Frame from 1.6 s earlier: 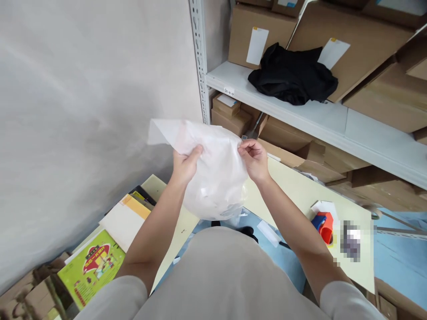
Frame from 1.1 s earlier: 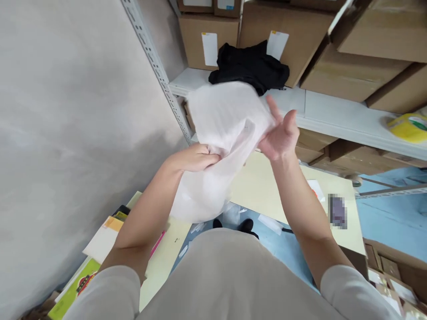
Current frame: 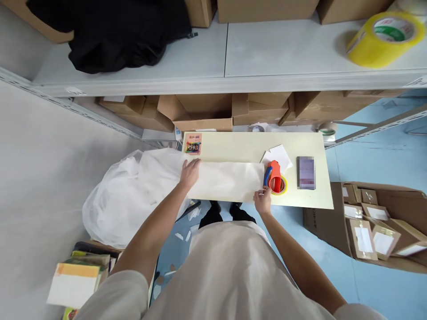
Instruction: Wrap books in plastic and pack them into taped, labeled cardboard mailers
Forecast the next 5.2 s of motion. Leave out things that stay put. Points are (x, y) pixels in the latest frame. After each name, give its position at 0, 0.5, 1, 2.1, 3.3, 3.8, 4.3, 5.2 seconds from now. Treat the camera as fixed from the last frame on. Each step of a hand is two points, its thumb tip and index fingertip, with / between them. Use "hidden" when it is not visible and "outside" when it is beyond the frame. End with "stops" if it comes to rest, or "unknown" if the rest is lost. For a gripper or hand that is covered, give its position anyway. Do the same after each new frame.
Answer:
white translucent wrapping sheet: (223, 180) (213, 179) (209, 178) (212, 174) stops
small pink book: (193, 144) (193, 144) (193, 144) (195, 148) (241, 180) (242, 181) (245, 183) (236, 180)
left hand: (198, 170)/(202, 162) (206, 185)/(199, 174) (210, 191)/(203, 176) (191, 152)/(192, 149) (235, 198)/(239, 185) (237, 199)/(237, 186) (243, 201)/(242, 187) (228, 179)/(227, 178)
right hand: (257, 192)/(262, 186) (237, 190)/(243, 176) (239, 184)/(243, 172) (198, 152)/(199, 149) (251, 195)/(257, 186) (247, 192)/(250, 189) (251, 191)/(253, 190) (239, 185)/(235, 183)

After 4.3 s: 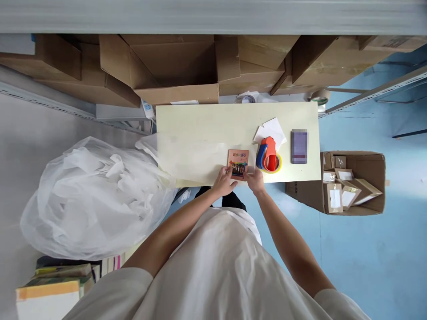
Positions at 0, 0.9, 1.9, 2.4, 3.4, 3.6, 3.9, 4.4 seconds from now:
white translucent wrapping sheet: (200, 158) (199, 159) (204, 157) (197, 159) (205, 154) (207, 156) (208, 158) (224, 159)
small pink book: (238, 164) (229, 162) (231, 159) (220, 160) (220, 155) (218, 157) (218, 159) (233, 162)
left hand: (237, 182)/(234, 168) (219, 161)/(217, 160) unknown
right hand: (245, 172)/(247, 170) (233, 168)/(227, 165) (234, 169)/(236, 163) (228, 170)/(232, 163) (221, 165)/(222, 161) (217, 166)/(218, 161) (224, 167)/(228, 162) (233, 169)/(234, 169)

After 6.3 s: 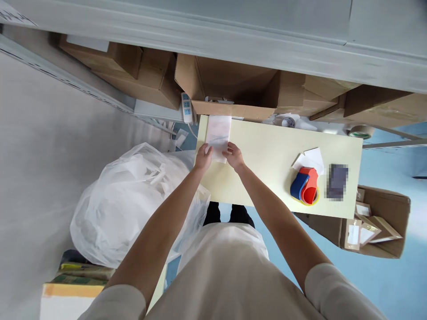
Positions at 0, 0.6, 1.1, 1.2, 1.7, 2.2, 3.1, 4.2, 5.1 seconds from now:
brown cardboard mailer with white label: hidden hidden outside outside outside outside outside outside (293, 258)
left hand: (211, 147)/(209, 144) (221, 201)/(221, 192) (208, 286)/(203, 266) (203, 305)/(198, 283) outside outside outside outside unknown

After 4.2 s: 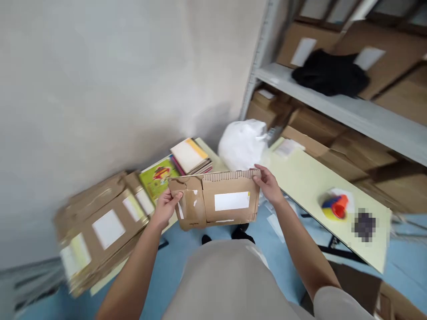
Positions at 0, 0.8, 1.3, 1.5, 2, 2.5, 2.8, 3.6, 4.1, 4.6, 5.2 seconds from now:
brown cardboard mailer with white label: (215, 199) (336, 168) (331, 161) (328, 163) (330, 167) (329, 165) (330, 164) (327, 166) (326, 165) (325, 170) (320, 174)
right hand: (256, 178)/(255, 168) (362, 190)/(361, 192) (356, 178)/(354, 184) (357, 182)/(354, 190) (349, 187)/(350, 184) (339, 180)/(337, 174) (347, 181)/(334, 177) (341, 179)/(342, 171) (341, 178)/(340, 174) (338, 185)/(339, 178) (331, 183)/(330, 179)

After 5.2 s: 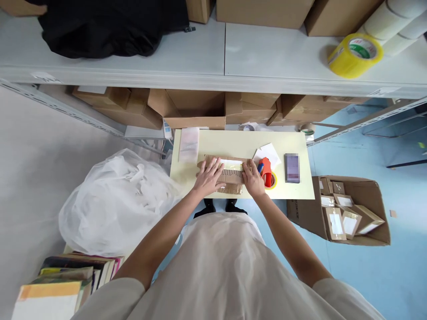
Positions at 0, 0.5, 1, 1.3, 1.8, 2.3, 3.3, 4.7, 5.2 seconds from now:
brown cardboard mailer with white label: (227, 173) (228, 175) (226, 178) (223, 180) (216, 184) (219, 185) (222, 184) (228, 176) (224, 176)
orange and blue tape dispenser: (266, 172) (265, 168) (248, 163) (232, 172) (233, 175) (228, 179) (218, 179) (274, 167) (266, 166)
left hand: (224, 183)/(225, 165) (227, 186)/(227, 169) (226, 188)/(226, 172) (225, 186)/(226, 173) (224, 167)/(226, 171) (215, 171)/(215, 174) (204, 179)/(199, 168) (213, 187)/(217, 162) (233, 188)/(230, 161)
right hand: (243, 173)/(242, 163) (256, 176)/(258, 177) (268, 155)/(273, 166) (245, 161)/(256, 170) (249, 163)/(259, 171) (245, 167)/(252, 175) (236, 169)/(245, 178) (272, 166)/(282, 172) (264, 166)/(273, 172)

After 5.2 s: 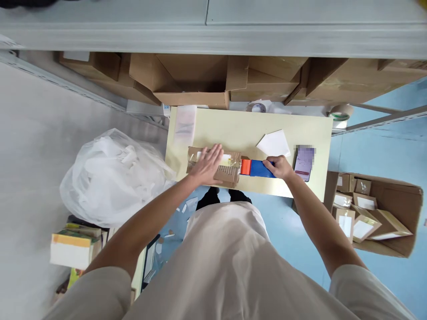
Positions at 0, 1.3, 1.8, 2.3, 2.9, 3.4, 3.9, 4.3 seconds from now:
brown cardboard mailer with white label: (215, 167) (210, 166) (214, 168) (214, 167) (216, 168) (217, 165) (218, 168) (211, 175)
orange and blue tape dispenser: (257, 168) (261, 178) (271, 185) (243, 221) stops
left hand: (223, 181)/(223, 151) (241, 188)/(249, 168) (195, 166)/(182, 148) (197, 168)/(197, 152) (196, 160)/(203, 156) (194, 186)/(195, 172) (188, 157)/(188, 164) (186, 166)/(189, 162)
right hand: (264, 162)/(273, 170) (266, 171)/(272, 177) (267, 184)/(274, 178) (228, 179)/(247, 160) (240, 162)/(241, 156) (230, 191)/(243, 175) (257, 169)/(256, 165) (239, 179)/(238, 179)

